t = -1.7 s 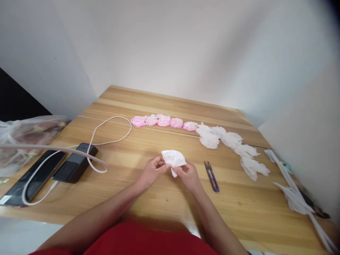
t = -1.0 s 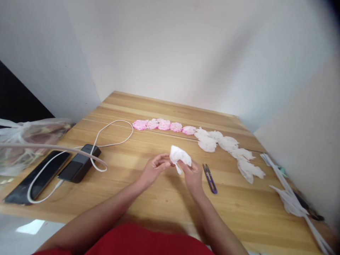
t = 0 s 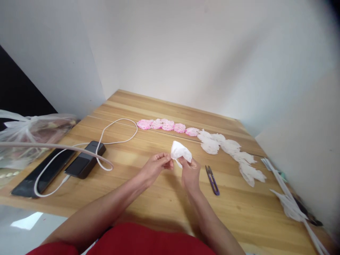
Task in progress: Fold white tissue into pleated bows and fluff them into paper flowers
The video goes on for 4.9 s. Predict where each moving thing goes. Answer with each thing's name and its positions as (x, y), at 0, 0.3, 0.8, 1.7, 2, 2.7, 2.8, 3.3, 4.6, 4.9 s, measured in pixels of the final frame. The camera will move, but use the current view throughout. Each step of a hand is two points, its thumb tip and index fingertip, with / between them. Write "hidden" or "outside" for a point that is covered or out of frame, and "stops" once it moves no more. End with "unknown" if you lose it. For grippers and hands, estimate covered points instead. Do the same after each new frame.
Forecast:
white pleated tissue bow: (181, 152) (177, 150) (177, 151) (175, 154) (174, 153) (176, 153) (174, 153) (176, 155) (175, 154) (176, 157)
left hand: (173, 157)/(170, 163) (169, 155)/(167, 160) (167, 158)/(169, 160) (165, 159)/(168, 160) (164, 161)/(168, 160) (170, 161)/(167, 164) (171, 162)/(168, 165) (167, 161)/(166, 161) (172, 158)/(173, 161) (172, 164)/(172, 165)
right hand: (178, 156)/(177, 154) (176, 153)/(173, 153) (175, 154)/(173, 152) (169, 160)/(171, 162) (170, 160)/(170, 163) (170, 161)/(167, 165) (170, 161)/(168, 167) (168, 164)/(166, 161) (172, 163)/(174, 151) (171, 163)/(173, 157)

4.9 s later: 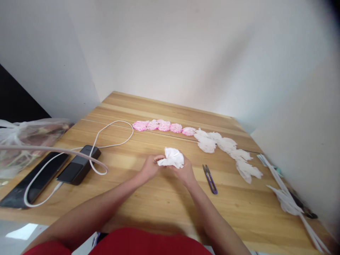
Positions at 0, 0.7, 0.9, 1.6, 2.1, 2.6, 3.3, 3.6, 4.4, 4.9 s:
white pleated tissue bow: (173, 158) (177, 155) (176, 156) (176, 157) (172, 160) (167, 152) (176, 152) (175, 151) (182, 143) (180, 143)
left hand: (169, 164)/(169, 166) (167, 160)/(169, 162) (168, 159)/(166, 162) (168, 163)/(169, 160) (164, 164)/(166, 165) (165, 160)/(167, 165) (172, 159)/(173, 164) (170, 156)/(170, 163) (170, 148)/(171, 150) (169, 148)/(169, 152)
right hand: (167, 164)/(170, 157) (174, 156)/(172, 157) (172, 157)/(171, 158) (171, 156)/(170, 156) (167, 160)/(169, 164) (166, 163)/(168, 153) (172, 161)/(174, 157) (169, 156)/(169, 153) (176, 144)/(174, 140) (175, 143)/(173, 140)

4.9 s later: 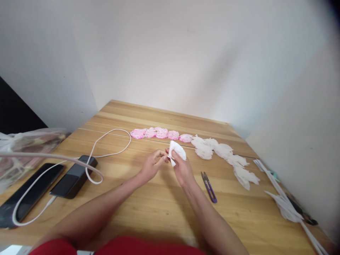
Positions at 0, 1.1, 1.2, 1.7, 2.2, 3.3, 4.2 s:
white pleated tissue bow: (176, 151) (173, 151) (173, 153) (171, 153) (172, 154) (171, 151) (166, 146)
left hand: (166, 156)/(167, 161) (164, 156)/(164, 160) (164, 157)/(164, 161) (164, 155)/(162, 160) (165, 157)/(165, 160) (165, 155)/(165, 155) (168, 154)/(166, 151)
right hand: (172, 151)/(170, 148) (168, 160)/(169, 164) (168, 161)/(170, 166) (169, 163)/(171, 168) (169, 163)/(170, 165) (171, 157)/(169, 154) (174, 159)/(168, 157)

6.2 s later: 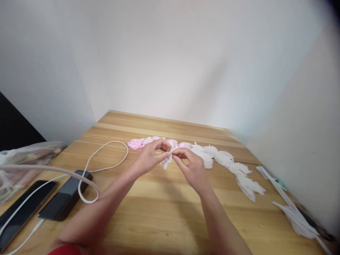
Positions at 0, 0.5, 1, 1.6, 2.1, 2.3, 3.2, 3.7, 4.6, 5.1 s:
white pleated tissue bow: (169, 155) (171, 151) (172, 151) (173, 150) (172, 151) (172, 151) (174, 146) (172, 146) (177, 146) (174, 145)
left hand: (171, 152)/(170, 151) (172, 152)/(171, 151) (172, 151)/(170, 151) (173, 153)/(171, 153) (174, 153)/(171, 152) (172, 152)/(169, 151) (168, 151)/(169, 153) (175, 152)/(169, 139) (169, 149)/(171, 137) (175, 148)/(167, 133)
right hand: (176, 156)/(173, 155) (176, 156)/(173, 153) (178, 155)/(175, 153) (179, 155)/(175, 151) (177, 156)/(174, 149) (178, 156)/(175, 149) (176, 152)/(175, 145) (178, 151)/(173, 151) (175, 153)/(175, 145) (178, 153)/(175, 144)

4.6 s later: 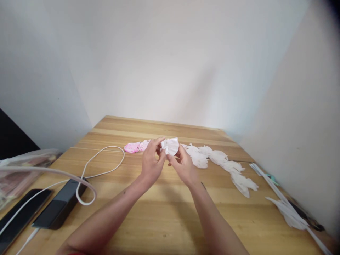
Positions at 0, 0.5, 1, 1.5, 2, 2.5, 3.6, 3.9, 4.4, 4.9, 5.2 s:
left hand: (163, 150)/(164, 138) (168, 148)/(160, 135) (164, 148)/(160, 138) (161, 150)/(161, 142) (171, 154)/(165, 147) (167, 153)/(165, 156) (161, 145)/(158, 154) (159, 144)/(156, 153) (167, 149)/(165, 152) (163, 149)/(162, 152) (163, 147)/(161, 152)
right hand: (169, 154)/(168, 146) (171, 153)/(168, 145) (171, 150)/(170, 143) (172, 150)/(171, 142) (173, 151)/(170, 149) (174, 150)/(172, 148) (180, 147)/(171, 146) (169, 153)/(169, 144) (172, 150)/(170, 147) (178, 147)/(173, 145) (176, 148)/(173, 148)

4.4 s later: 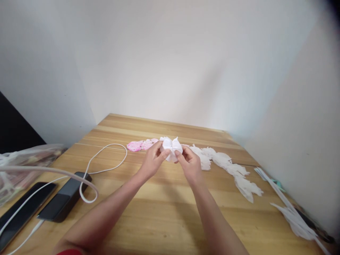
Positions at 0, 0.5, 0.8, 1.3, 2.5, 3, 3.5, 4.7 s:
right hand: (175, 151)/(173, 147) (181, 148)/(176, 145) (180, 149)/(176, 148) (183, 147)/(182, 144) (182, 150)/(182, 150) (180, 153)/(180, 153) (179, 154)/(176, 149) (175, 157)/(172, 153)

